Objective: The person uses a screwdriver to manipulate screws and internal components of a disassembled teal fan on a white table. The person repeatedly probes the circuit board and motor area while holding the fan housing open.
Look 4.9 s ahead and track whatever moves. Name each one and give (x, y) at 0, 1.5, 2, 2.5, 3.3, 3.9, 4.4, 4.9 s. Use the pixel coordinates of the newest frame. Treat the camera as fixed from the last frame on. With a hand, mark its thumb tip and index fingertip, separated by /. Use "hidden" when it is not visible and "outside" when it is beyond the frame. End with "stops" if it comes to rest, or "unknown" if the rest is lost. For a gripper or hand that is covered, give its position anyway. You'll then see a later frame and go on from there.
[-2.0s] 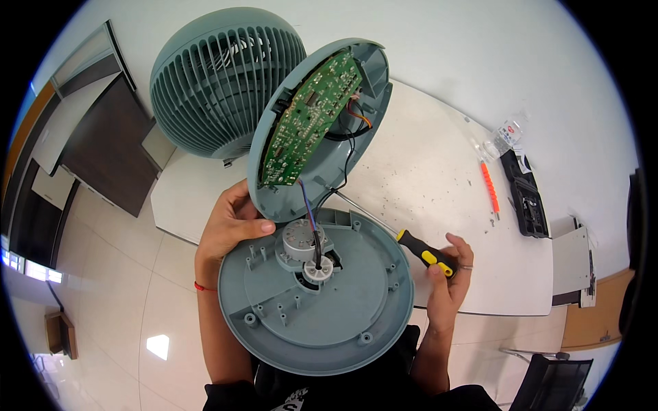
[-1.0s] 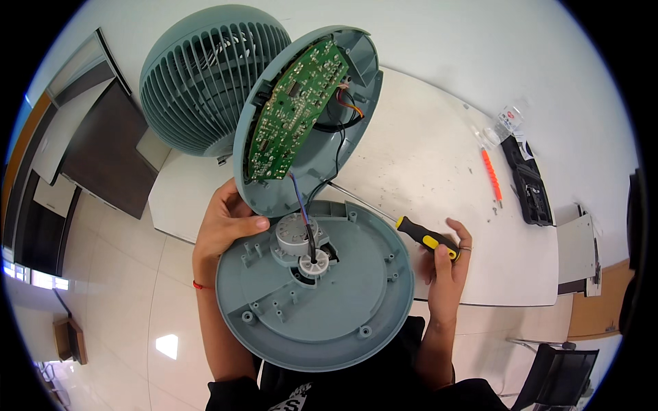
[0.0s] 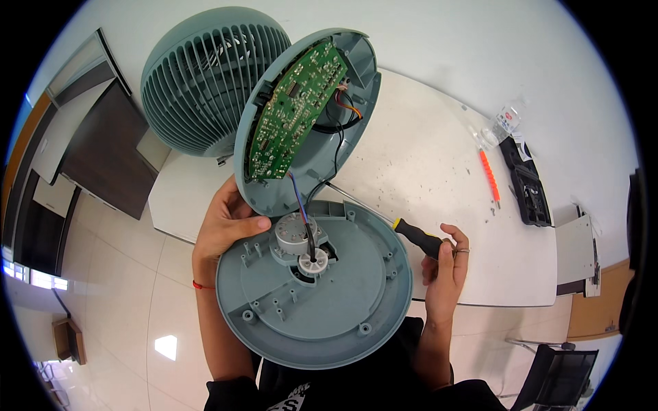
black and yellow screwdriver: (407, 230) (408, 230) (409, 229) (409, 230) (414, 228) (413, 229) (419, 223) (422, 217)
disassembled teal fan: (291, 137) (291, 137) (291, 138) (293, 138) (296, 142) (297, 146) (295, 140) (303, 146)
left hand: (269, 225)/(267, 166) (270, 223)/(267, 165) (271, 223)/(266, 162) (271, 223)/(268, 162) (278, 225)/(279, 173) (281, 224)/(278, 182) (277, 216)/(275, 174) (283, 216)/(280, 181)
right hand: (443, 243)/(445, 226) (441, 250)/(443, 235) (439, 252)/(444, 236) (435, 253)/(442, 236) (431, 249)/(424, 217) (432, 243)/(425, 222) (445, 224)/(428, 229) (443, 222)/(433, 215)

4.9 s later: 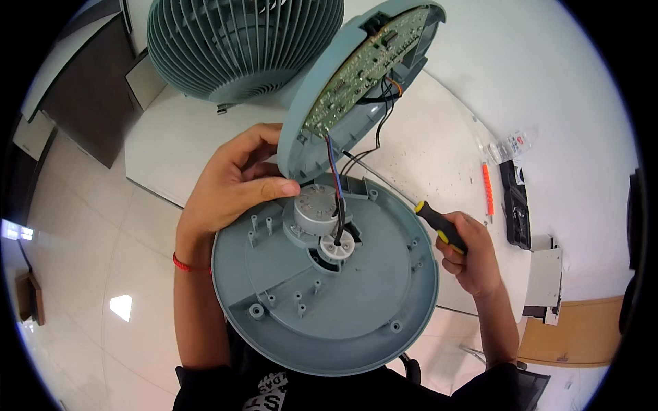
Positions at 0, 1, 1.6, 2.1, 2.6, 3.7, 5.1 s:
black and yellow screwdriver: (429, 215) (426, 213) (418, 213) (419, 220) (407, 221) (406, 221) (411, 217)
disassembled teal fan: (337, 108) (337, 104) (335, 102) (334, 107) (313, 94) (312, 88) (312, 88)
left hand: (296, 185)/(297, 143) (299, 188)/(298, 149) (299, 187)/(293, 147) (299, 191)/(294, 145) (283, 193)/(280, 132) stops
right hand: (450, 224)/(440, 214) (438, 240)/(445, 216) (431, 241)/(436, 219) (426, 244)/(434, 223) (417, 248)/(426, 232) (416, 248)/(426, 232) (420, 245)/(436, 228)

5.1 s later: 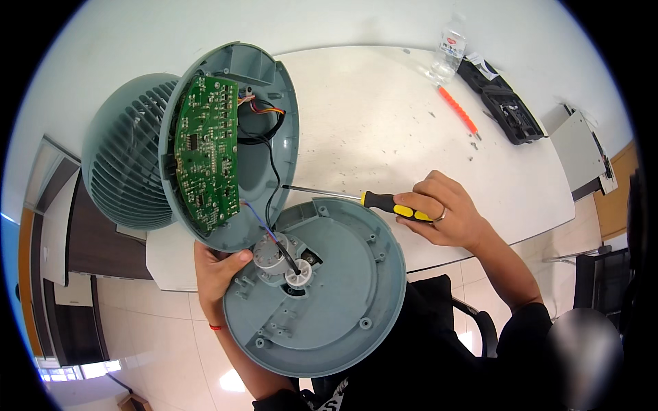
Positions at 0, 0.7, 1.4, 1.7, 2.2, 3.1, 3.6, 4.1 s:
black and yellow screwdriver: (374, 200) (374, 187) (374, 189) (371, 190) (374, 186) (377, 183) stops
disassembled teal fan: (225, 162) (230, 160) (231, 158) (231, 159) (233, 158) stops
left hand: (252, 252)/(234, 207) (248, 245)/(226, 201) (246, 235)/(240, 216) (249, 235)/(244, 214) (248, 235)/(244, 218) (251, 234)/(248, 216) (253, 232)/(249, 215) (256, 230)/(252, 209)
right hand: (402, 217)/(399, 198) (405, 205)/(402, 177) (403, 208)/(401, 186) (399, 192)/(396, 188) (399, 204)/(398, 183) (408, 169)/(403, 185) (400, 187)/(404, 183) (401, 195)/(404, 175)

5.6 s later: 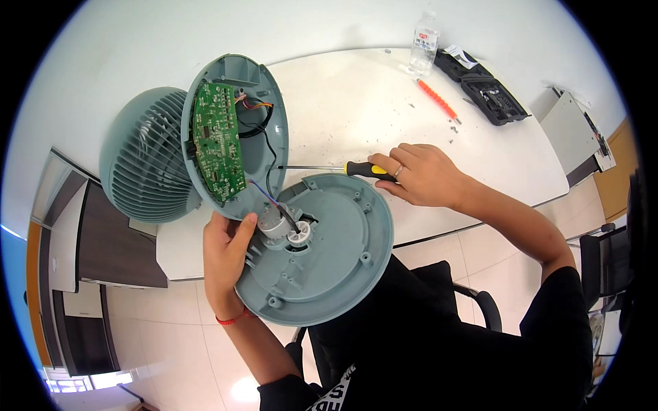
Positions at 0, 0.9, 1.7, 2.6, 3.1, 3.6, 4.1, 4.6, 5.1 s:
black and yellow screwdriver: (354, 169) (354, 165) (351, 162) (352, 169) (359, 172) (370, 188) (373, 188) (375, 184) (363, 176)
disassembled teal fan: (232, 150) (232, 150) (232, 150) (229, 154) (224, 167) (221, 188) (223, 194) (225, 191) (219, 175)
left hand: (251, 215)/(247, 195) (252, 215)/(247, 197) (253, 214)/(248, 193) (249, 218)/(245, 202) (253, 235)/(240, 210) (260, 262)/(237, 236) (266, 268)/(241, 239) (263, 268)/(240, 240) (256, 244)/(239, 222)
right hand: (378, 183)/(379, 160) (380, 172)/(386, 164) (375, 152)/(380, 161) (371, 162)/(384, 181) (385, 187)/(387, 164) (388, 180)/(393, 194) (390, 191)/(391, 182) (391, 183)/(397, 185) (388, 160)/(390, 191)

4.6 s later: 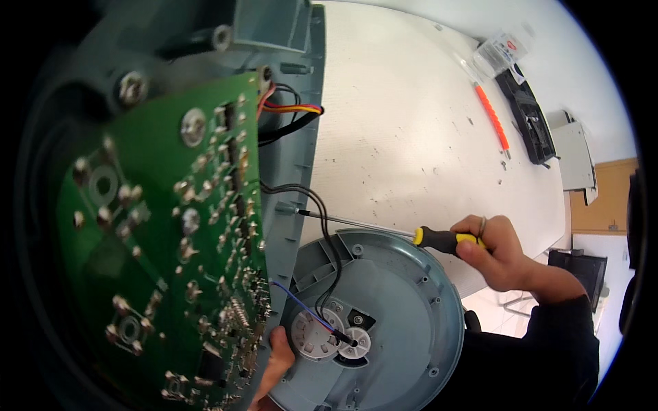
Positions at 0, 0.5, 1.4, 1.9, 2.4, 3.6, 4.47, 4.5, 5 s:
black and yellow screwdriver: (427, 237) (418, 228) (423, 235) (423, 217) (422, 222) (421, 207) (418, 222) (417, 222) (419, 215)
disassembled teal fan: (200, 221) (192, 211) (200, 199) (202, 198) (206, 196) (216, 193) (216, 191) (214, 190) (180, 201)
left hand: (277, 338)/(240, 307) (275, 330)/(242, 294) (272, 325)/(224, 280) (272, 322)/(230, 280) (271, 320)/(231, 276) (276, 310)/(261, 287) (276, 308)/(262, 281) (276, 308)/(261, 281) (264, 313)/(214, 271)
right hand: (454, 253)/(451, 242) (455, 218)/(447, 256) (464, 239)/(447, 235) (465, 225)/(452, 214) (471, 220)/(469, 192) (490, 213)/(468, 201) (476, 206)/(454, 197) (474, 209)/(453, 202) (482, 216)/(464, 198)

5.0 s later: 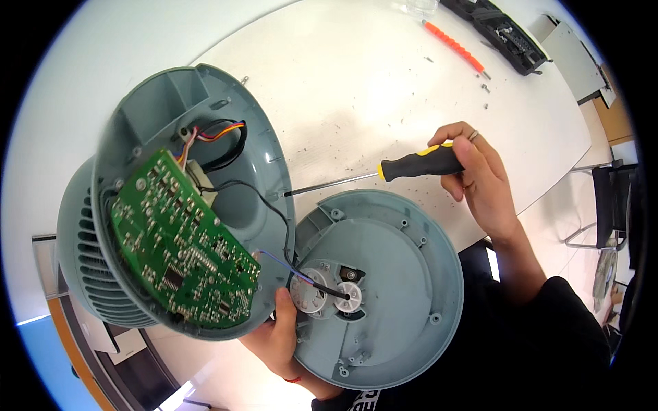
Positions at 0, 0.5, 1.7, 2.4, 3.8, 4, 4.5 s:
black and yellow screwdriver: (391, 170) (390, 182) (396, 176) (401, 177) (473, 203) (480, 216) (485, 237)
disassembled teal fan: (197, 221) (190, 222) (194, 220) (197, 216) (214, 214) stops
small silver screw: (281, 194) (278, 199) (274, 201) (275, 197) (335, 245) (365, 262) (396, 311)
left hand: (281, 290)/(237, 264) (267, 305)/(218, 288) (257, 309)/(199, 301) (261, 300)/(201, 289) (289, 357)/(224, 320) (303, 380)/(224, 348) (470, 377)/(438, 358)
right hand: (454, 148)/(434, 138) (463, 174)/(437, 140) (453, 184)/(436, 135) (451, 182)/(440, 143) (502, 169)/(496, 173) (505, 180)/(500, 185) (503, 189)/(498, 196)

